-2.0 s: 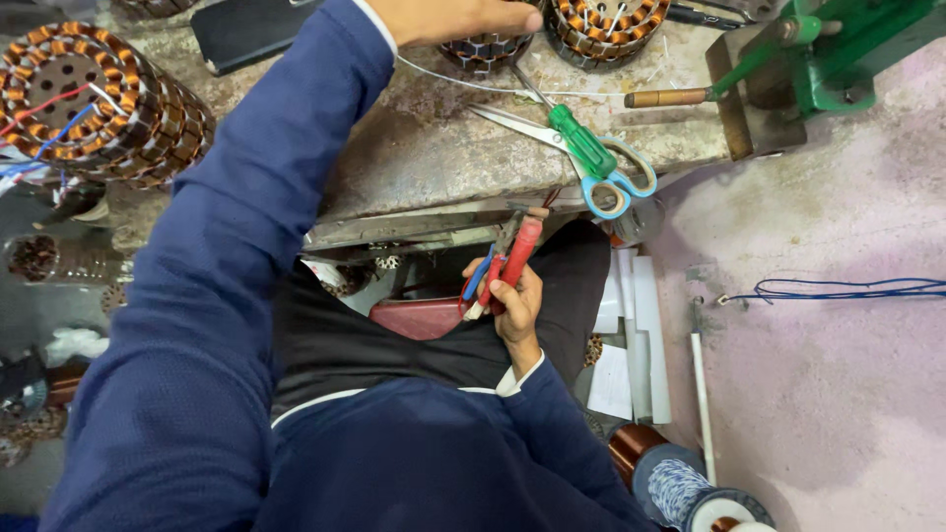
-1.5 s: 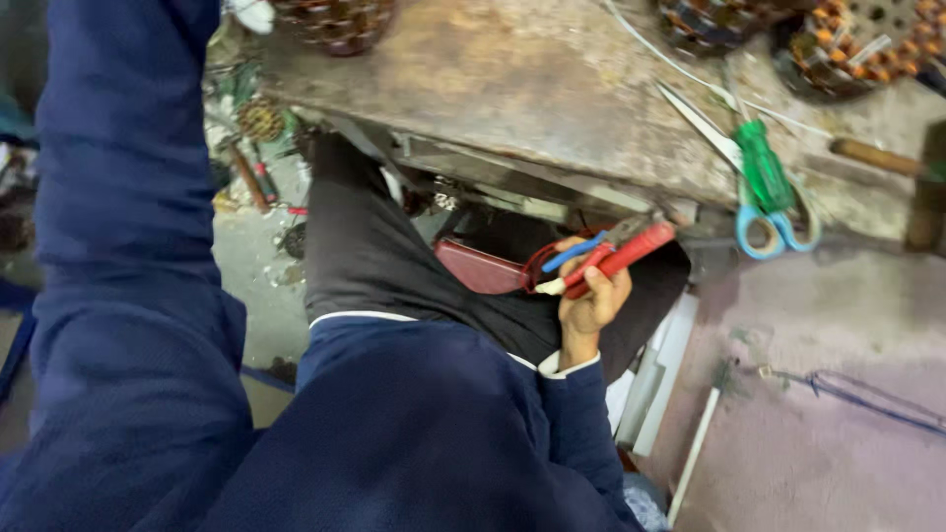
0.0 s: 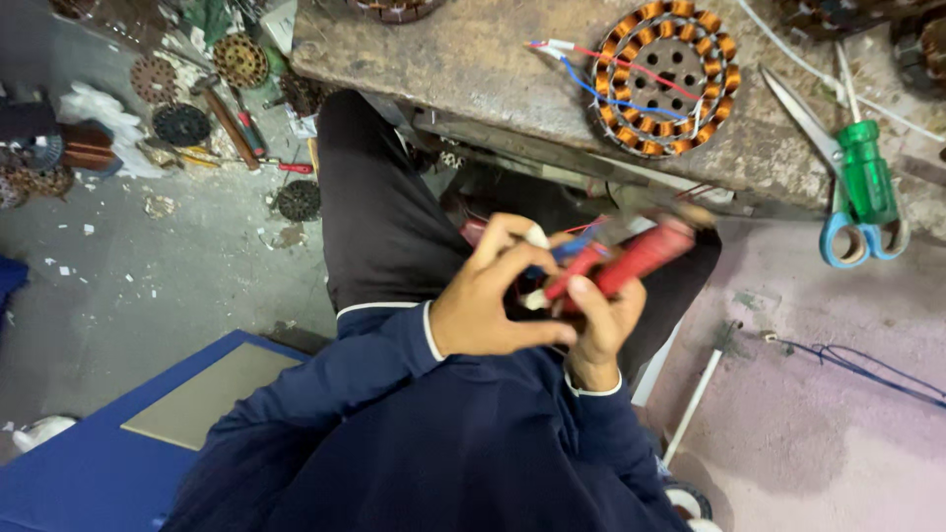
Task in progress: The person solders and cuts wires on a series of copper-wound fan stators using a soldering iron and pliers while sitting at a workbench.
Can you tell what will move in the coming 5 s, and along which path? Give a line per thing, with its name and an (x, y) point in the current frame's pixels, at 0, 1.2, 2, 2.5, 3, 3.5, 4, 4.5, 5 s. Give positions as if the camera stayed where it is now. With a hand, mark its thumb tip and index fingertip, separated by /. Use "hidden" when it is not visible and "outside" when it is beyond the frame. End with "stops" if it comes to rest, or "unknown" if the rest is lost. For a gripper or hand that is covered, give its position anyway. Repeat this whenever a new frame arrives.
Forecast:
red-handled soldering tool: (639, 259) (686, 147) (687, 147) (683, 151) (775, 201) (756, 198) (789, 196) (750, 197) (749, 192)
red and blue handled pliers: (576, 259) (500, 141) (505, 133) (505, 124) (510, 117) stops
copper-wound fan stator: (665, 78) (638, 73) (644, 74) (642, 74) (671, 103) stops
left hand: (568, 318)/(552, 265) (500, 196)/(493, 177) (507, 161)/(502, 186) (501, 150)/(495, 181) (509, 140)/(496, 176) stops
right hand: (582, 282)/(576, 260) (620, 177)/(623, 153) (616, 173)/(628, 136) (615, 178)/(629, 143) (720, 229)/(798, 195) (713, 227)/(788, 190) (729, 226)/(810, 203) (706, 223)/(778, 195) (707, 222)/(778, 195)

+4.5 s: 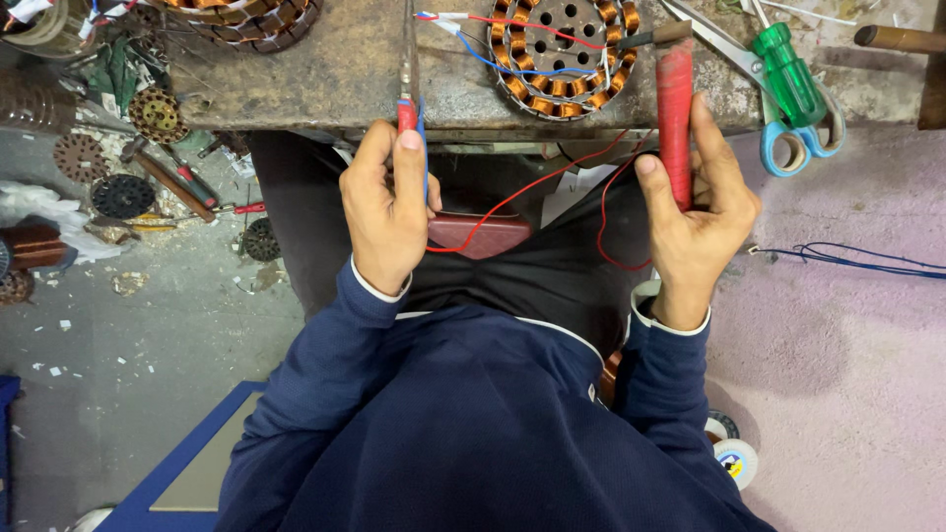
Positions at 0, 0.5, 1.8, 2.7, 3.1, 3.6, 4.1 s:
red-handled soldering tool: (676, 118) (674, 114) (673, 115) (694, 116) (678, 116) (660, 141) (667, 136)
right hand: (641, 157)/(702, 109) (641, 156)/(703, 108) (642, 157)/(704, 112) (653, 157)/(720, 119) (644, 159)/(706, 118) (632, 177)/(687, 140) (634, 174)/(695, 133)

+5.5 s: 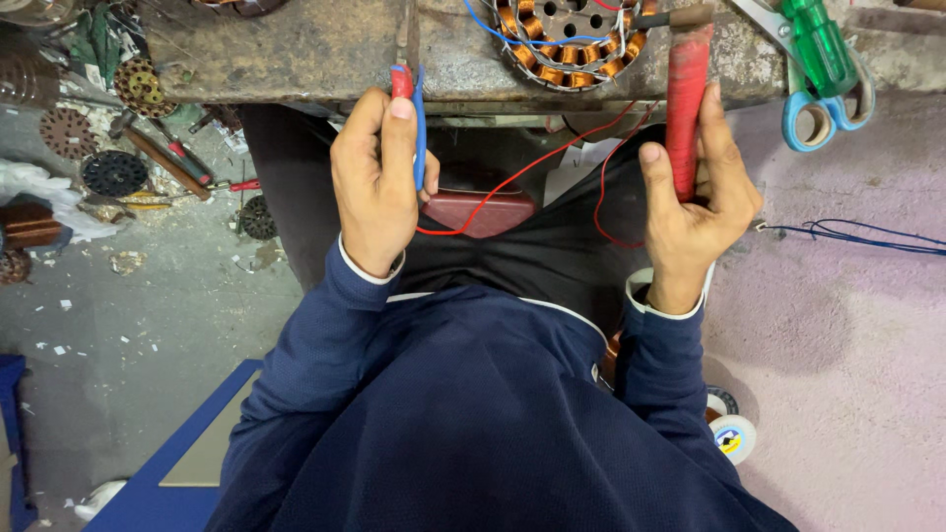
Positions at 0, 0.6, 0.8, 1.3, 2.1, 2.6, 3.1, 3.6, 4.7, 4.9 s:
red-handled soldering tool: (686, 100) (680, 104) (682, 103) (699, 99) (683, 101) (705, 106) (675, 155) (652, 166) stops
red and blue handled pliers: (408, 80) (407, 77) (408, 76) (408, 74) (409, 76) (410, 76) (407, 84) (406, 94) stops
right hand: (649, 144)/(715, 99) (646, 144)/(712, 100) (647, 146)/(715, 101) (660, 142)/(735, 101) (647, 144)/(713, 102) (661, 146)/(735, 110) (632, 186)/(703, 154) (614, 187)/(678, 168) stops

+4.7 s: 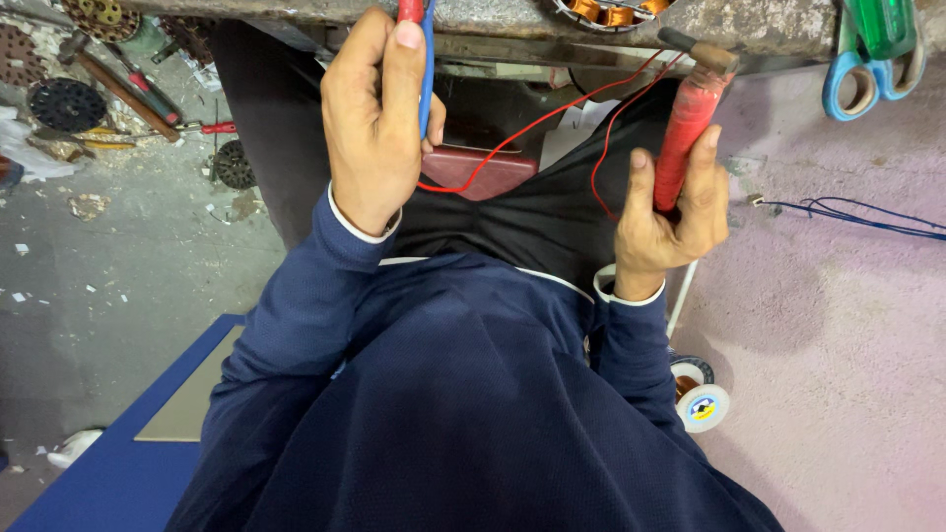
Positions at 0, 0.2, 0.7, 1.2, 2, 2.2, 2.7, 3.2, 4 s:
red and blue handled pliers: (418, 21) (422, 21) (421, 24) (424, 29) (425, 35) (427, 36) (429, 44) stops
left hand: (408, 30)/(417, 76) (410, 27)/(416, 83) (408, 27)/(422, 76) (408, 27)/(435, 49) (405, 27)/(437, 33) (407, 26)/(438, 43) (407, 26)/(437, 45) (408, 27)/(435, 55) (408, 29)/(432, 62)

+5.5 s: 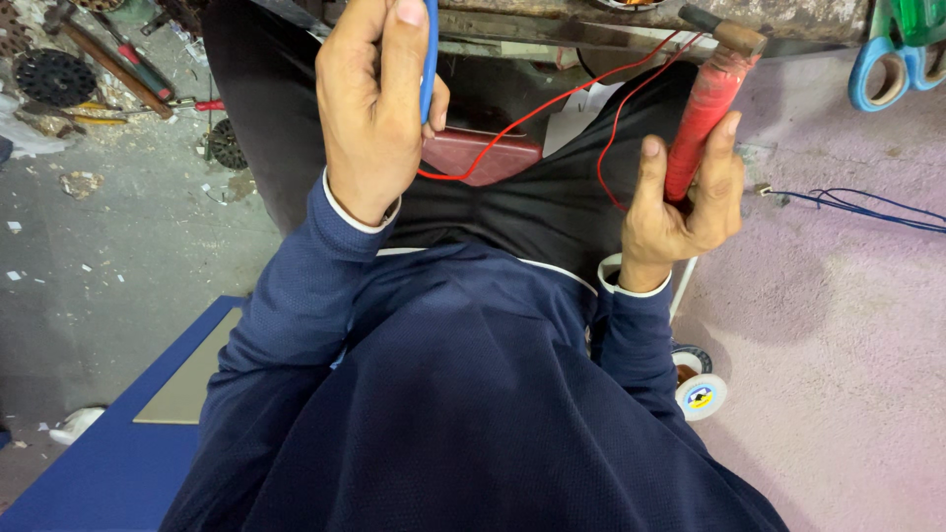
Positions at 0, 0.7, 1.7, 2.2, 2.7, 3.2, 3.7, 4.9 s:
red-handled soldering tool: (707, 109) (709, 109) (709, 109) (711, 109) (711, 110) (712, 111) (711, 111) (734, 141)
red and blue handled pliers: (432, 30) (432, 31) (432, 33) (433, 33) (435, 34) (437, 35) (437, 36) outside
left hand: (408, 4)/(432, 51) (409, 2)/(432, 50) (410, 5)/(435, 49) (411, 3)/(434, 50) (411, 4)/(431, 57) (414, 4)/(432, 59) (414, 4)/(433, 56) outside/(425, 51)
right hand: (652, 136)/(737, 119) (653, 135)/(739, 118) (652, 135)/(740, 118) (653, 137)/(741, 120) (654, 136)/(740, 121) (654, 137)/(742, 121) (654, 137)/(741, 120) (655, 157)/(758, 162)

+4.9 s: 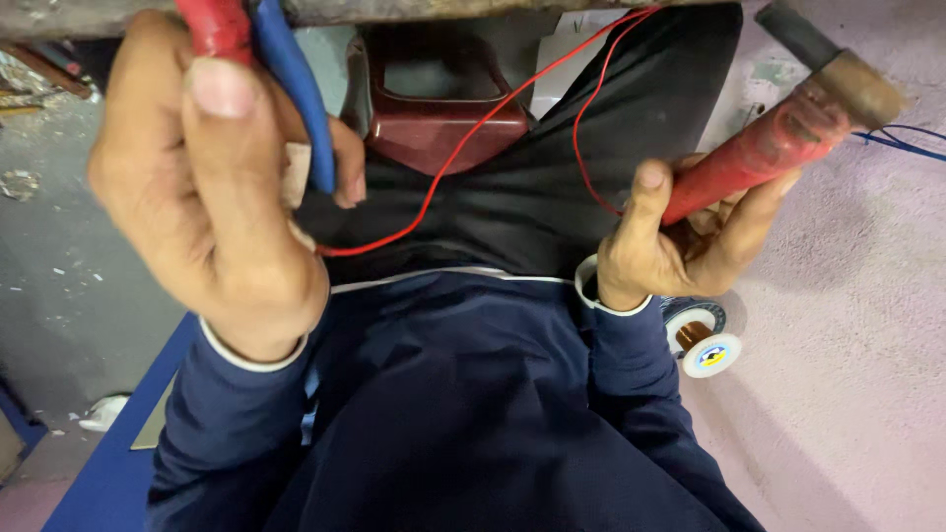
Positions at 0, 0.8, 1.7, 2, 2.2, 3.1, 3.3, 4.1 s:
red-handled soldering tool: (761, 152) (734, 174) (708, 169) (712, 168) (715, 170) (721, 167) (725, 162) (727, 158)
red and blue handled pliers: (259, 44) (223, 19) (217, 29) (212, 25) (214, 23) (227, 31) (235, 31) (244, 22)
left hand: (211, 85)/(279, 137) (202, 86)/(267, 166) (204, 103)/(266, 165) (198, 103)/(261, 158) (200, 103)/(265, 155) (210, 97)/(270, 175) (222, 99)/(275, 180) (228, 80)/(282, 173)
right hand: (653, 170)/(792, 184) (634, 181)/(771, 190) (622, 172)/(762, 185) (622, 172)/(764, 181) (626, 173)/(769, 179) (627, 170)/(783, 173) (631, 164)/(790, 176) (631, 166)/(781, 176)

